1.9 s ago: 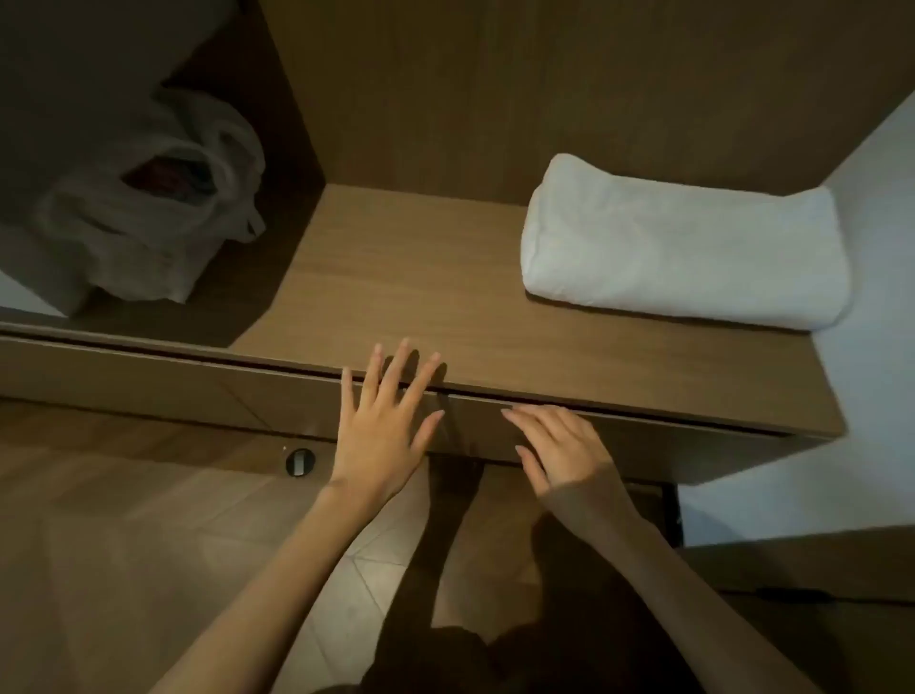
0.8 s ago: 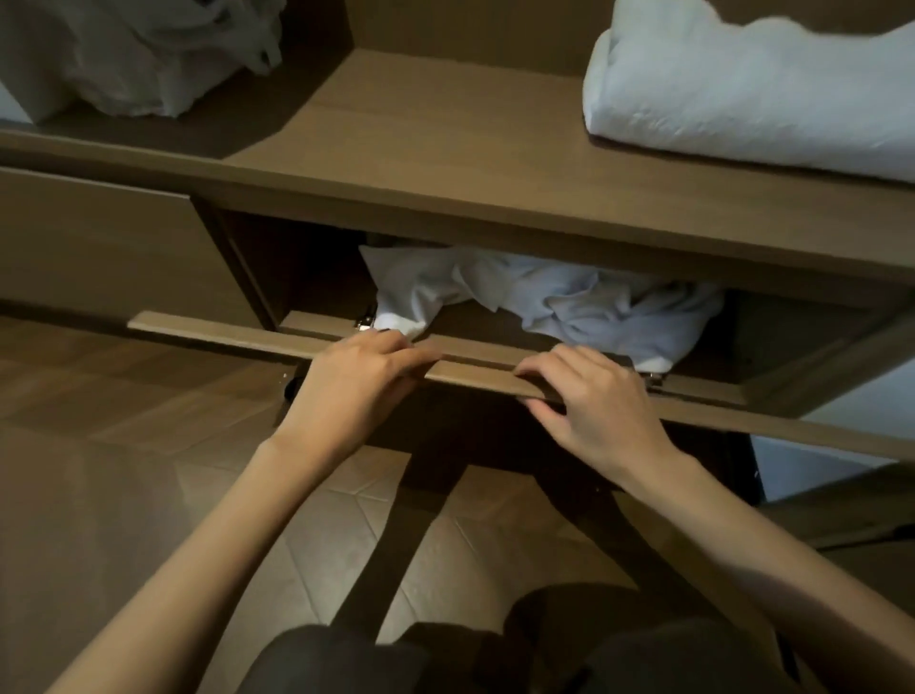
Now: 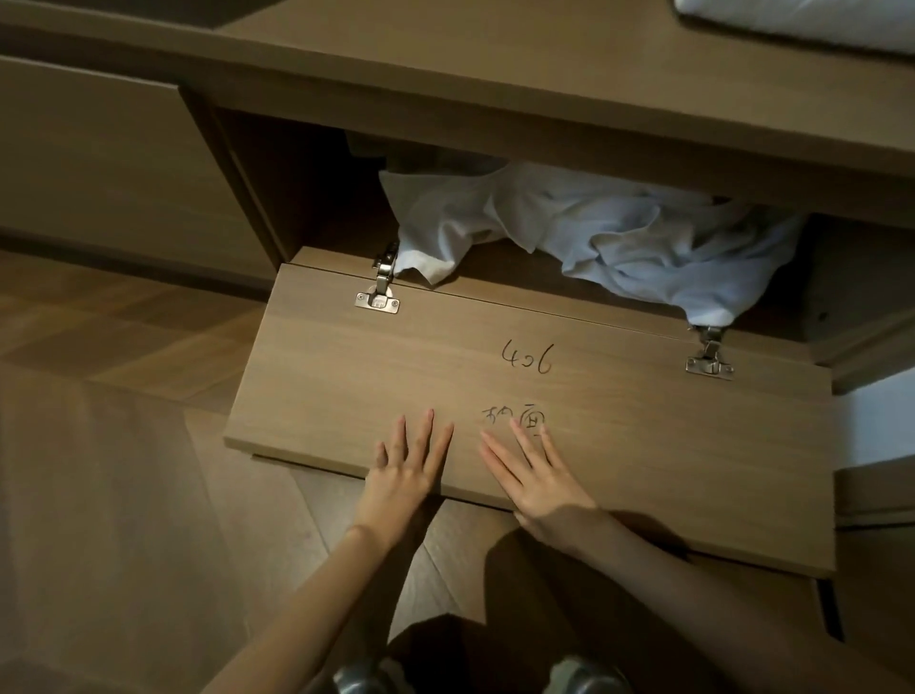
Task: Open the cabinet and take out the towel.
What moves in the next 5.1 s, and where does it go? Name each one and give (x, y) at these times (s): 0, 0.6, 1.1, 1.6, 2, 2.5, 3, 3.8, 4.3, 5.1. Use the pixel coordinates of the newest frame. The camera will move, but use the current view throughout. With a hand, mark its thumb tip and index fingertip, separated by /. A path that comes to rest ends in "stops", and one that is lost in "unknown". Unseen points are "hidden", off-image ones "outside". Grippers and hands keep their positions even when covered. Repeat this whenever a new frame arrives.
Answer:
wooden drop-down cabinet door: (540, 405) (524, 397) stops
white hand towel: (586, 229) (586, 229) (570, 218) (591, 246) (614, 262) (539, 301) (573, 318) (502, 254) (445, 317) (435, 268)
crumpled white towel: (722, 272) (722, 272) (722, 272) (722, 272) (722, 272) (722, 272) (722, 272) (692, 309) (711, 312) (704, 323)
left hand: (384, 518)/(430, 429) (453, 366)/(434, 311) (445, 390)/(432, 316) (446, 373)/(427, 321) (566, 309)/(565, 284) (438, 318)/(480, 273) (583, 340)/(562, 255) (402, 266)/(417, 226) (550, 340)/(542, 245) (418, 280)/(423, 210)
right hand: (521, 514)/(485, 441) (503, 275)/(493, 239) (498, 254)/(498, 231) (511, 363)/(506, 348) (561, 391)/(581, 381) (612, 299)/(606, 244) (611, 301)/(597, 272) (609, 310)/(624, 293) (619, 324)/(632, 260) (633, 309)/(641, 301)

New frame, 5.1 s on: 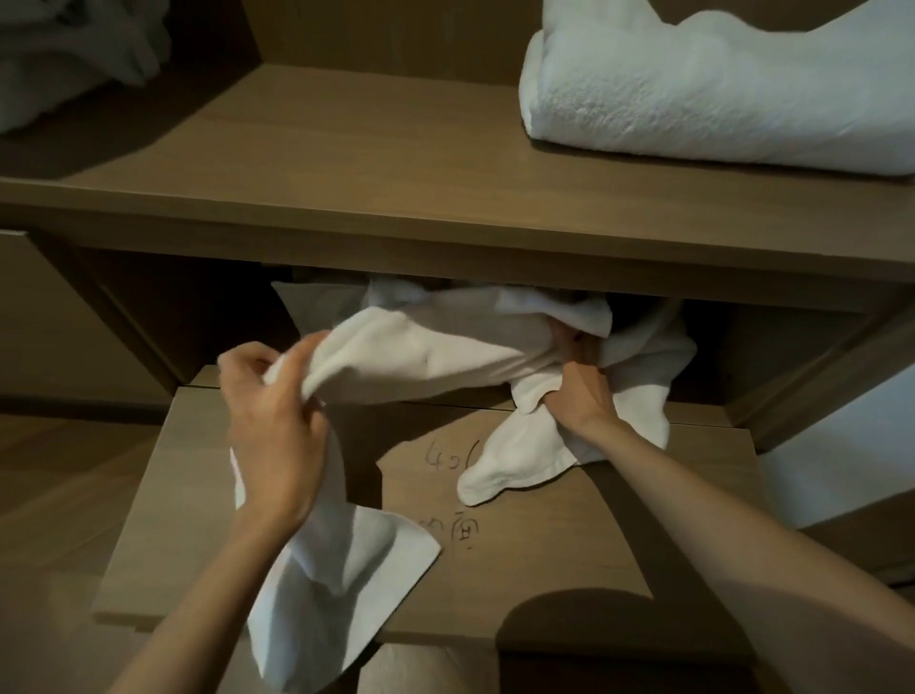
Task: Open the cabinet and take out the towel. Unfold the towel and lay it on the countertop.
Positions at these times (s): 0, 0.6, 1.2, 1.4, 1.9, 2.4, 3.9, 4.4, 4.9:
white hand towel: (329, 386) (319, 430) (274, 433) (240, 467) (220, 471) (246, 447) hidden hidden hidden
crumpled white towel: (622, 401) (625, 392) (608, 397) (603, 399) (587, 390) (605, 355) (576, 375) stops
left hand: (312, 400)/(307, 330) (393, 397)/(425, 342) (276, 416)/(273, 398) (212, 444)/(209, 407) (256, 401)/(259, 360) (307, 389)/(308, 348) unknown
right hand: (554, 392)/(562, 383) (549, 393)/(578, 294) (516, 417)/(488, 339) (495, 418)/(483, 331) (450, 387)/(455, 364) (486, 338)/(477, 303) unknown

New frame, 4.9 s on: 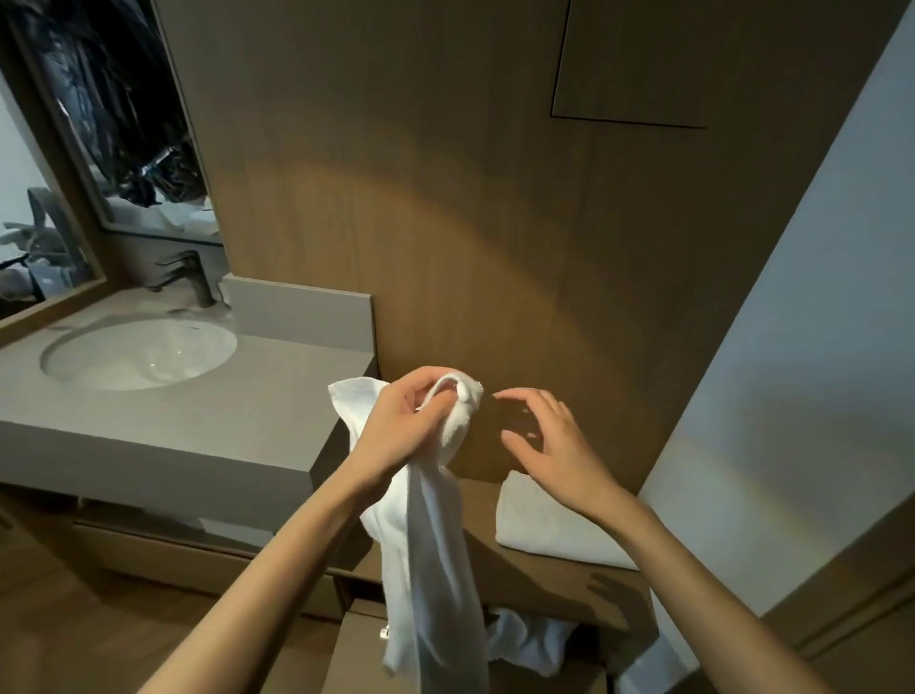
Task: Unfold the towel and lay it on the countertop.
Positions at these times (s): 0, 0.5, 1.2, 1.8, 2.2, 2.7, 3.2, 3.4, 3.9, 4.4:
white hand towel: (426, 537) (182, 533) (176, 387) (248, 256) (238, 323) (241, 390) (260, 405) (266, 409) (220, 358) (191, 336)
left hand: (452, 391)/(473, 384) (193, 336)/(198, 328) (97, 228)/(97, 248) (169, 83)/(160, 75) (199, 199)/(206, 202) (242, 360)/(252, 359) (316, 431)/(340, 409) (311, 429)/(319, 423) (290, 333)/(285, 336) (263, 321)/(271, 323)
right hand: (502, 430)/(492, 396) (293, 472)/(309, 458) (324, 313)/(336, 313) (342, 136)/(342, 133) (336, 248)/(332, 252) (287, 410)/(294, 388) (316, 478)/(348, 480) (319, 480)/(345, 488) (301, 376)/(309, 375) (254, 328)/(260, 330)

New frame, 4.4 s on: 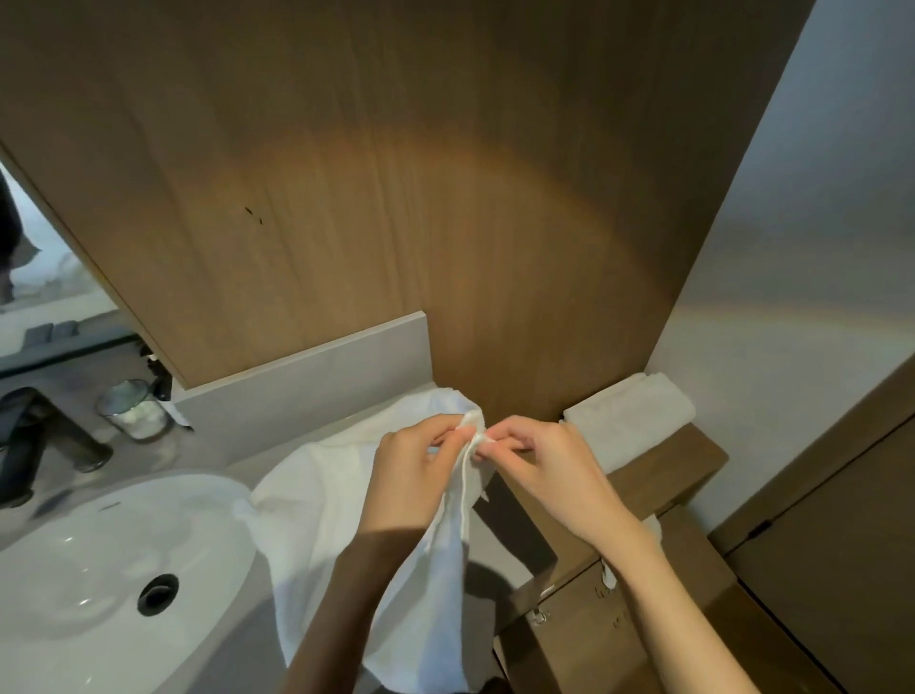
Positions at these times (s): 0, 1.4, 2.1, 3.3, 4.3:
white hand towel: (365, 529) (405, 571) outside (393, 609) (381, 521)
left hand: (468, 427)/(479, 423) (245, 452)/(292, 455) outside (196, 519)/(200, 512) (236, 466)/(237, 472)
right hand: (477, 447)/(470, 444) (596, 493)/(583, 484) outside (531, 413)/(492, 399) (445, 385)/(427, 376)

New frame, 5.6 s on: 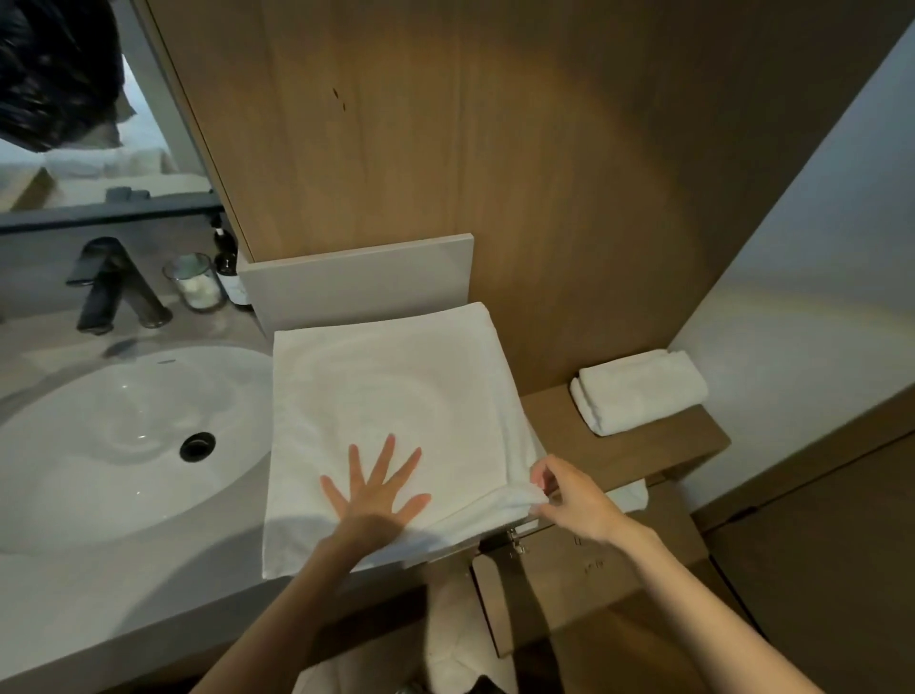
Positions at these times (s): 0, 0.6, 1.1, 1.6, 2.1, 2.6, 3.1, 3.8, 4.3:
white hand towel: (393, 436) (412, 432) (418, 436) (418, 437) (412, 434) (407, 436) (406, 435) (404, 436) (408, 421)
left hand: (427, 495)/(414, 442) (431, 496)/(417, 444) (434, 498)/(417, 444) (431, 497)/(417, 446) (369, 496)/(368, 458) (339, 522)/(333, 513) (381, 442)/(379, 411) (393, 385)/(382, 372) (375, 368)/(358, 340)
right hand: (531, 512)/(534, 491) (540, 515)/(563, 513) (551, 530)/(574, 534) (562, 526)/(567, 524) (472, 498)/(454, 467) (461, 488)/(452, 464) (425, 434)/(425, 402) (397, 383)/(398, 352) (423, 355)/(425, 332)

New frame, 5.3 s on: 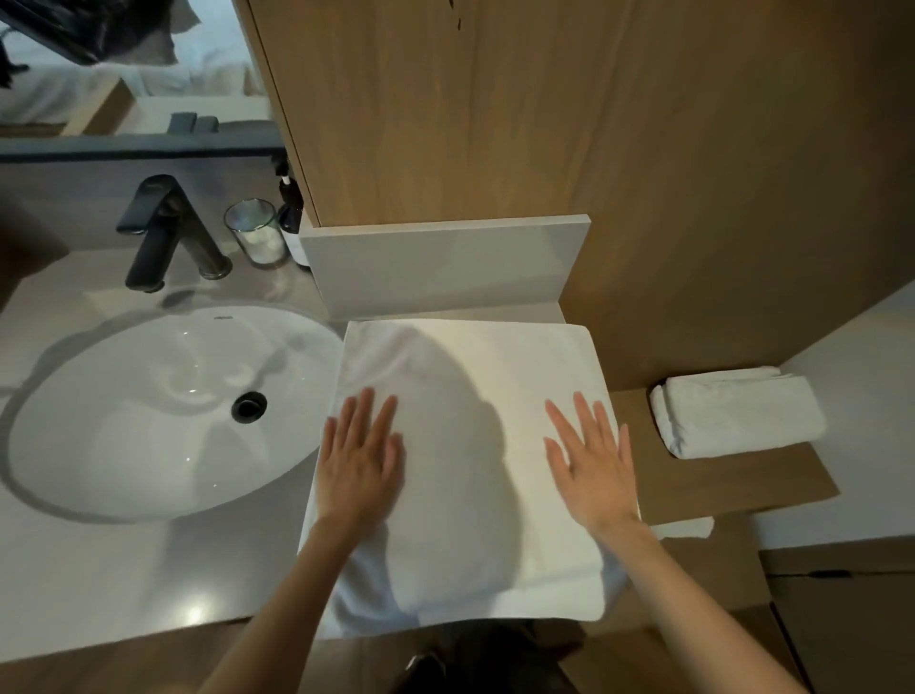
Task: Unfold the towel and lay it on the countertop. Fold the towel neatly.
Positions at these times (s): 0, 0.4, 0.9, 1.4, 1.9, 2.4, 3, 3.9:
white hand towel: (469, 458) (464, 472) (470, 476) (473, 469) (496, 513) (645, 670) (908, 621) (556, 249)
left hand: (395, 436)/(389, 398) (437, 523)/(435, 476) (378, 601)/(374, 534) (329, 630)/(372, 560) outside/(454, 654) (756, 542)/(752, 511) (646, 461)/(631, 486) outside/(271, 18)
right hand: (555, 439)/(555, 401) (473, 532)/(474, 481) (558, 602)/(587, 530) (589, 583)/(648, 538) (684, 540)/(672, 516) (876, 629)/(849, 588) outside outside

